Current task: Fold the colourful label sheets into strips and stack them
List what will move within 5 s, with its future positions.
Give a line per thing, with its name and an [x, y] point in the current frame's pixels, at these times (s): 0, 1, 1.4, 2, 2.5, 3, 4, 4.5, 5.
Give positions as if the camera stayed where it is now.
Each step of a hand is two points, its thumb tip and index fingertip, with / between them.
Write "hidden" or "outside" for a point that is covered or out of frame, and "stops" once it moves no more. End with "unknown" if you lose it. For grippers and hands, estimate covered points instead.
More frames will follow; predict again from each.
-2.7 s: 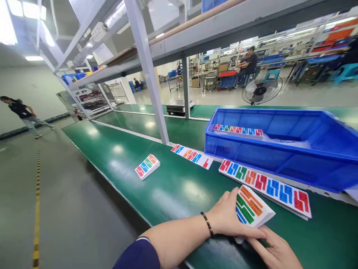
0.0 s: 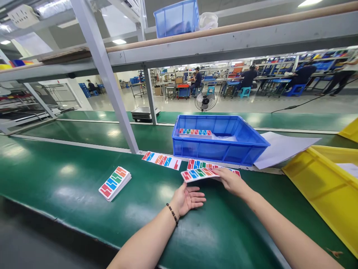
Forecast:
bunch of long colourful label sheets: [202, 174] [208, 212] [210, 212] [212, 211] [211, 212] [214, 213] [209, 217] [215, 215] [210, 218]
left hand: [187, 179]/[201, 189] [202, 192]/[206, 194] [201, 190]/[204, 194] [199, 189]/[200, 195] [201, 191]/[201, 193] [191, 181]/[193, 185] [198, 188]/[201, 193] [196, 186]/[197, 192] [201, 192]/[200, 193]
right hand: [219, 176]/[208, 172] [213, 196]/[216, 203] [215, 197]/[215, 197] [219, 198]/[219, 195] [216, 196]/[218, 194] [227, 193]/[230, 189] [212, 200]/[212, 198] [228, 199]/[227, 197] [210, 197]/[214, 203]

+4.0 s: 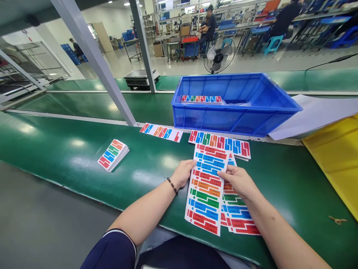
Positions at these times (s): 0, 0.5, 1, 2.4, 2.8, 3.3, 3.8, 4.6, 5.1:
bunch of long colourful label sheets: [209, 188] [215, 187] [210, 190] [213, 191] [209, 192] [211, 194] [229, 196] [208, 203] [195, 210]
left hand: [199, 161]/[202, 166] [197, 159]/[198, 164] [203, 165]/[201, 166] [196, 159]/[190, 164] [201, 162]/[194, 165] [199, 159]/[194, 167] [205, 163]/[204, 161] [206, 181]/[201, 159] unknown
right hand: [214, 172]/[214, 170] [232, 172]/[231, 169] [212, 170]/[216, 175] [228, 173]/[230, 170] [213, 170]/[214, 172] [215, 172]/[218, 175] [230, 166]/[230, 164] [221, 175]/[216, 161] [189, 201]/[187, 180]

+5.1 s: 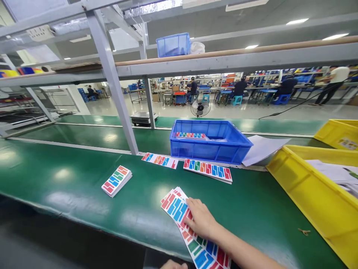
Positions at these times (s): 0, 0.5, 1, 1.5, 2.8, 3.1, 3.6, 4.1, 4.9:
bunch of long colourful label sheets: [193, 230] [182, 249] [198, 212] [207, 203] [207, 205] [211, 202] [223, 224] [203, 201] [203, 188]
right hand: [187, 220]/[184, 201] [217, 226]/[205, 216] [228, 216]/[224, 210] [233, 202]/[229, 201] [230, 208]/[228, 210] [242, 209]/[238, 212] [238, 216]/[234, 222] [213, 195]/[211, 197] [211, 189]/[209, 180]

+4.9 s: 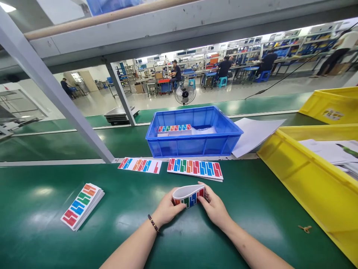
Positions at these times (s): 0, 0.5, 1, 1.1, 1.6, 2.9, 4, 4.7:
bunch of long colourful label sheets: [189, 197] [189, 197] [188, 200] [188, 201] [184, 191] [174, 197] [193, 227] [193, 232]
left hand: [186, 205]/[186, 191] [185, 204]/[187, 194] [186, 200]/[179, 202] [186, 200]/[182, 199] [172, 185]/[177, 180] [173, 190]/[177, 188] [199, 222]/[201, 230] [199, 223]/[200, 230]
right hand: [198, 195]/[196, 183] [200, 193]/[196, 189] [197, 195]/[196, 195] [197, 195]/[196, 194] [193, 193]/[193, 186] [180, 208]/[181, 203] [195, 211]/[189, 215] [196, 211]/[190, 208]

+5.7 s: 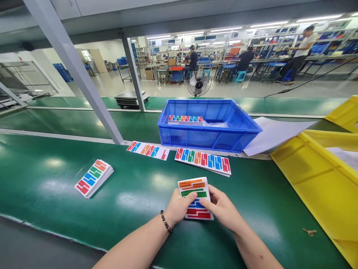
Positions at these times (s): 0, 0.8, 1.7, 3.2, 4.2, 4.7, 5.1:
bunch of long colourful label sheets: [196, 199] [200, 200] [200, 189] [207, 192] [200, 188] [200, 188] [197, 188]
left hand: [199, 193]/[202, 191] [193, 193]/[191, 202] [190, 192]/[191, 192] [200, 196]/[203, 192] [189, 187]/[192, 188] [189, 189]/[191, 189] [188, 188]/[189, 191]
right hand: [199, 197]/[195, 191] [208, 195]/[211, 204] [217, 194]/[212, 187] [219, 185]/[219, 192] [209, 190]/[206, 187] [210, 190]/[206, 188] [206, 190]/[203, 175]

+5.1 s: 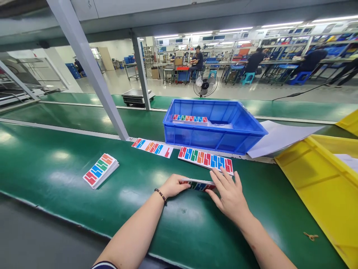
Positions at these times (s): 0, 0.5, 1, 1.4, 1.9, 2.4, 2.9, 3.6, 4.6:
bunch of long colourful label sheets: [199, 185] [203, 186] [195, 184] [192, 180] [192, 188] [201, 208] [202, 207] [200, 212] [196, 222]
left hand: [190, 185]/[191, 189] [190, 185]/[190, 189] [191, 185]/[191, 188] [182, 169]/[188, 170] [194, 180]/[198, 180] [207, 198]/[209, 202] [207, 200]/[208, 204] [206, 205]/[202, 215] [206, 212]/[201, 220]
right hand: [208, 188]/[206, 173] [234, 173]/[245, 151] [202, 189]/[198, 184] [191, 177]/[189, 179] [196, 189]/[195, 186] [215, 189]/[212, 193] [216, 188]/[211, 194] [212, 191]/[209, 199] [203, 192]/[206, 204]

